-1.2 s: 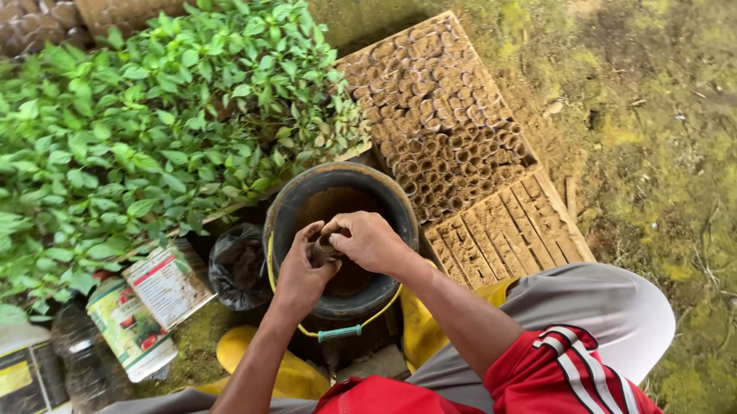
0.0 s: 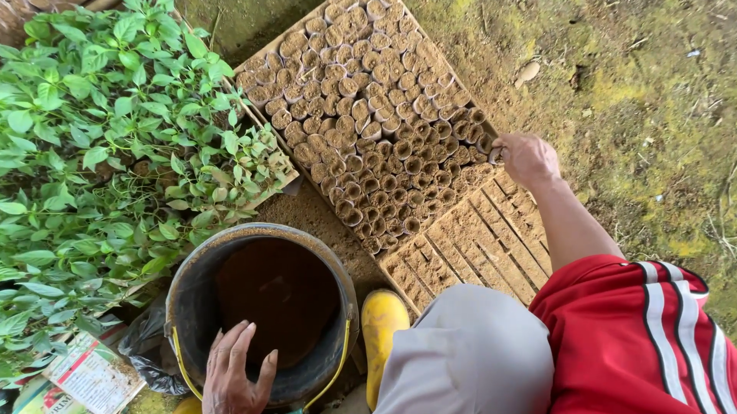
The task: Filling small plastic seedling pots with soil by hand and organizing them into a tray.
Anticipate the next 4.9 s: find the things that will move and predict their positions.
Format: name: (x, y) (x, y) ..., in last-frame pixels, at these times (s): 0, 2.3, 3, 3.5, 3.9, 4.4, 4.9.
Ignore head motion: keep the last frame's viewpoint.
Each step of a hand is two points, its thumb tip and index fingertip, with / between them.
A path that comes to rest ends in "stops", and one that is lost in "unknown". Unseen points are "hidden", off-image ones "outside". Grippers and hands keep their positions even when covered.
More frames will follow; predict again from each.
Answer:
small plastic seedling pot: hidden hidden (179, 316) (194, 371) (209, 339) (213, 339) (213, 333)
left hand: (274, 357)/(251, 331) (191, 334)/(185, 328) (171, 332)/(180, 326) (188, 370)/(201, 370) (206, 345)/(215, 334) (210, 343)/(221, 335) (214, 349)/(223, 339)
right hand: (512, 144)/(496, 144) (312, 380)/(278, 286) (249, 325)/(252, 312) (191, 369)/(187, 363) (214, 341)/(222, 349) (224, 342)/(224, 365) (212, 343)/(204, 324)

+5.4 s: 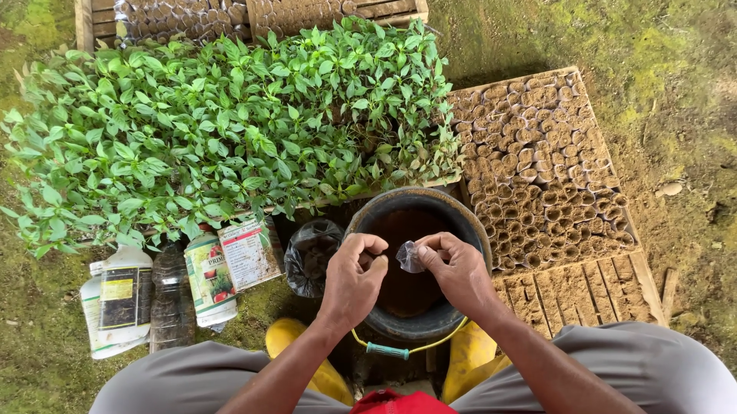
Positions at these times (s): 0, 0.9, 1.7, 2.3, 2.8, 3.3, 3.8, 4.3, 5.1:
small plastic seedling pot: (410, 256) (404, 256) (404, 254) (396, 243) (381, 246) (383, 255) (391, 261) (389, 261) (380, 252)
left hand: (382, 258)/(387, 249) (402, 261)/(402, 259) (388, 262)/(398, 249) (387, 258)/(387, 239) (378, 267)/(387, 248) (376, 275)/(384, 259) (381, 282)/(391, 268) (382, 282)/(392, 268) (377, 271)/(384, 257)
right hand: (419, 248)/(412, 256) (421, 248)/(412, 257) (422, 248)/(417, 254) (411, 256)/(406, 247) (383, 296)/(387, 290) (414, 241)/(405, 250) (418, 202)/(407, 230) (405, 218)/(406, 254) (385, 266)/(369, 250)

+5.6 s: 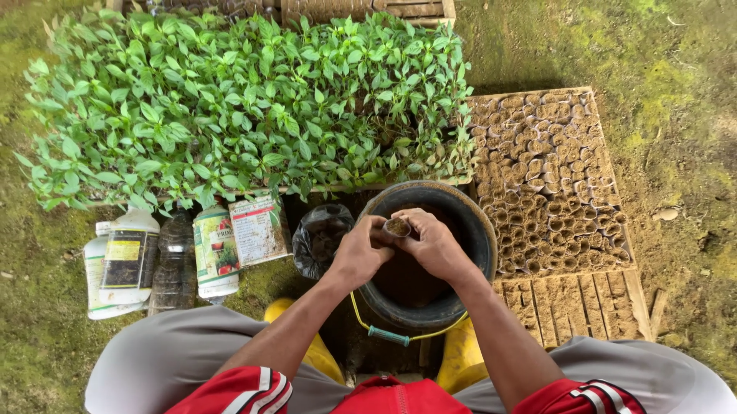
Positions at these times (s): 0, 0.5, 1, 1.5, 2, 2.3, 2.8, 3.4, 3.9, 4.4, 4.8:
small plastic seedling pot: (396, 229) (393, 225) (395, 223) (391, 224) (389, 226) (392, 227) (392, 225) (394, 223) (394, 226) (397, 231) (406, 246)
left hand: (389, 254)/(387, 225) (399, 250)/(401, 221) (403, 246)/(405, 222) (402, 237)/(401, 219) (404, 237)/(405, 224) (402, 237)/(404, 226) (406, 235)/(405, 221) (406, 242)/(404, 219) (410, 241)/(406, 224) (412, 247)/(409, 223) (418, 260)/(407, 232)
right hand: (392, 236)/(389, 227) (388, 239)/(391, 232) (397, 237)/(393, 216) (429, 228)/(397, 217) (422, 230)/(387, 221) (424, 221)/(390, 221) (423, 221)/(397, 223) (422, 227)/(405, 220) (395, 283)/(397, 279) (452, 189)/(448, 206) (436, 182)/(431, 217)

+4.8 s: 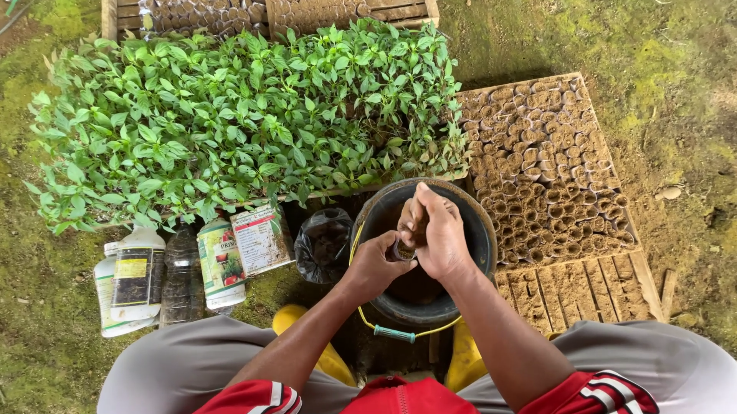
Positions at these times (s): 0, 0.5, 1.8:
left hand: (415, 262)/(403, 236) (411, 256)/(402, 232) (414, 252)/(408, 212)
right hand: (424, 184)/(421, 220) (408, 200)/(399, 235) (417, 235)/(412, 228)

